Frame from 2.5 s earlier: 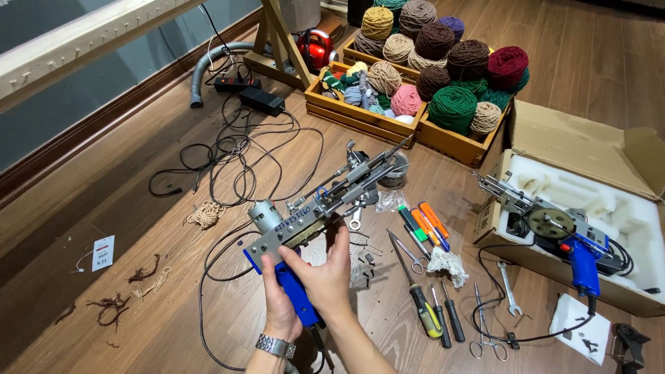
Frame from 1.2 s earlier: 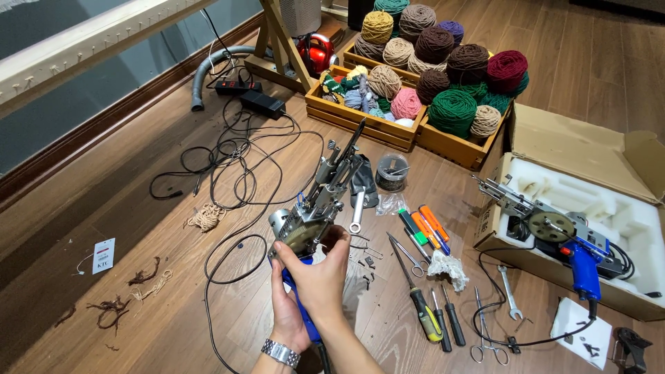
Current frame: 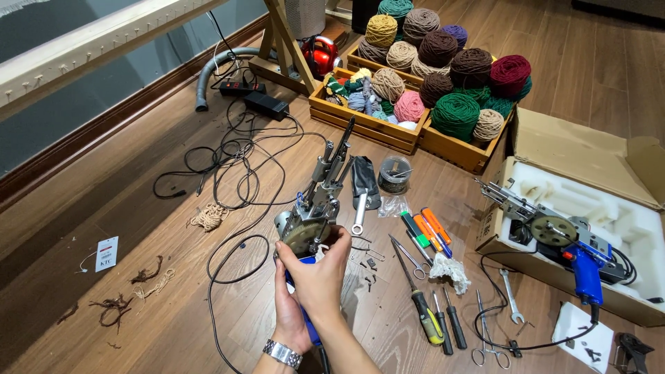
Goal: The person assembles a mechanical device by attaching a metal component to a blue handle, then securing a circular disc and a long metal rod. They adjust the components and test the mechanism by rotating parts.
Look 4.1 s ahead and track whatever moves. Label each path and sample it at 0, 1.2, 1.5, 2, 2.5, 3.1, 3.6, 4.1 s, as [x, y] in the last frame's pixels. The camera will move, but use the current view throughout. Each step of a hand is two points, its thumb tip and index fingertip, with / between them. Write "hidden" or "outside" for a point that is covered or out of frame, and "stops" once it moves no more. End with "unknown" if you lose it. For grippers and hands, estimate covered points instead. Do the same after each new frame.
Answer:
left hand: [278, 260]/[324, 256] [273, 258]/[309, 280] [273, 258]/[314, 280] [270, 260]/[300, 243] [269, 262]/[297, 243] [270, 261]/[306, 256] [271, 260]/[309, 266] [268, 261]/[308, 267]
right hand: [280, 245]/[326, 231] [301, 230]/[315, 242] [314, 225]/[310, 252] [294, 239]/[316, 236] [291, 248]/[337, 228] [295, 244]/[329, 232] [293, 247]/[335, 230] [291, 245]/[318, 238]

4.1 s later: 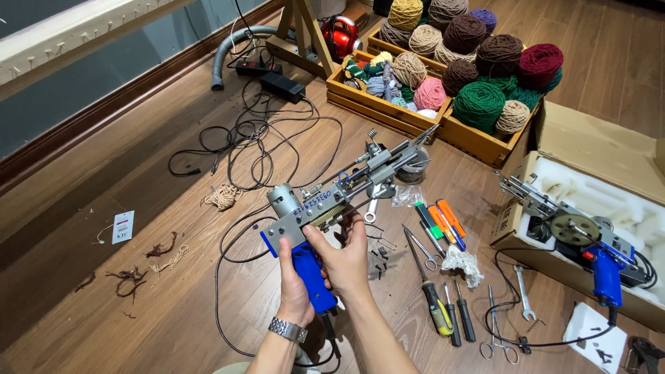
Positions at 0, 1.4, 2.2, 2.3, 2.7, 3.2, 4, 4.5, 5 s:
blue-handled tufting gun: [317, 212] [314, 213] [313, 217] [311, 217] [300, 212] [303, 210] [307, 207] [316, 207] [298, 204]
left hand: [281, 241]/[320, 250] [278, 241]/[318, 252] [276, 245]/[310, 263] [274, 245]/[311, 264] [265, 243]/[309, 258] [268, 242]/[308, 256] [270, 240]/[313, 254] [278, 235]/[315, 255] [268, 235]/[304, 256]
right hand: [307, 226]/[332, 220] [312, 218]/[329, 223] [365, 178]/[364, 182] [362, 177]/[361, 177] [306, 202]/[316, 220] [303, 211]/[312, 208] [297, 210]/[316, 220] [298, 216]/[320, 216] [343, 220]/[352, 208]

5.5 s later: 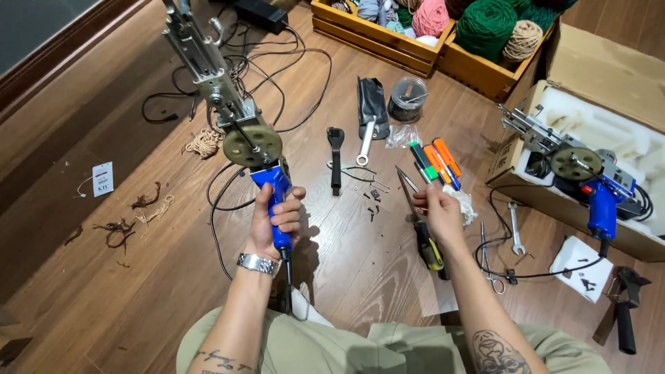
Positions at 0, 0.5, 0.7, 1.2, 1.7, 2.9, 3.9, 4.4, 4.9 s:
blue-handled tufting gun: [247, 138] [303, 148] [321, 153] [358, 213] [348, 210] [355, 201] [332, 212] stops
left hand: [266, 183]/[294, 192] [287, 184]/[323, 209] [300, 184]/[332, 216] [317, 222]/[323, 262] [311, 214]/[310, 257] [317, 236]/[308, 244] [299, 241]/[287, 251] stops
right hand: [426, 185]/[414, 196] [385, 182]/[389, 156] [369, 192]/[377, 132] [387, 226]/[379, 207] [349, 222]/[360, 215] [372, 220]/[365, 198] [380, 240]/[377, 232] [399, 197]/[400, 188] [397, 195]/[402, 186]

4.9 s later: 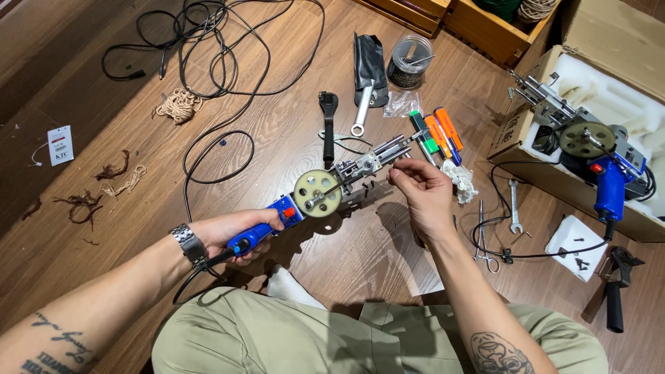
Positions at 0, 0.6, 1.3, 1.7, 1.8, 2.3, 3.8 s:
blue-handled tufting gun: [320, 191] [317, 192] [302, 183] [290, 183] [288, 183] [280, 183] [311, 174]
left hand: [284, 225]/[270, 235] [282, 223]/[265, 235] [263, 219]/[251, 230] [251, 215]/[242, 226] [248, 215]/[239, 226] [237, 213]/[227, 230] [276, 210]/[271, 226]
right hand: [392, 171]/[398, 161] [393, 172]/[398, 164] [440, 183]/[445, 176] [426, 189]/[432, 179] [424, 190]/[429, 180] [435, 187]/[432, 179] [499, 179]/[502, 175]

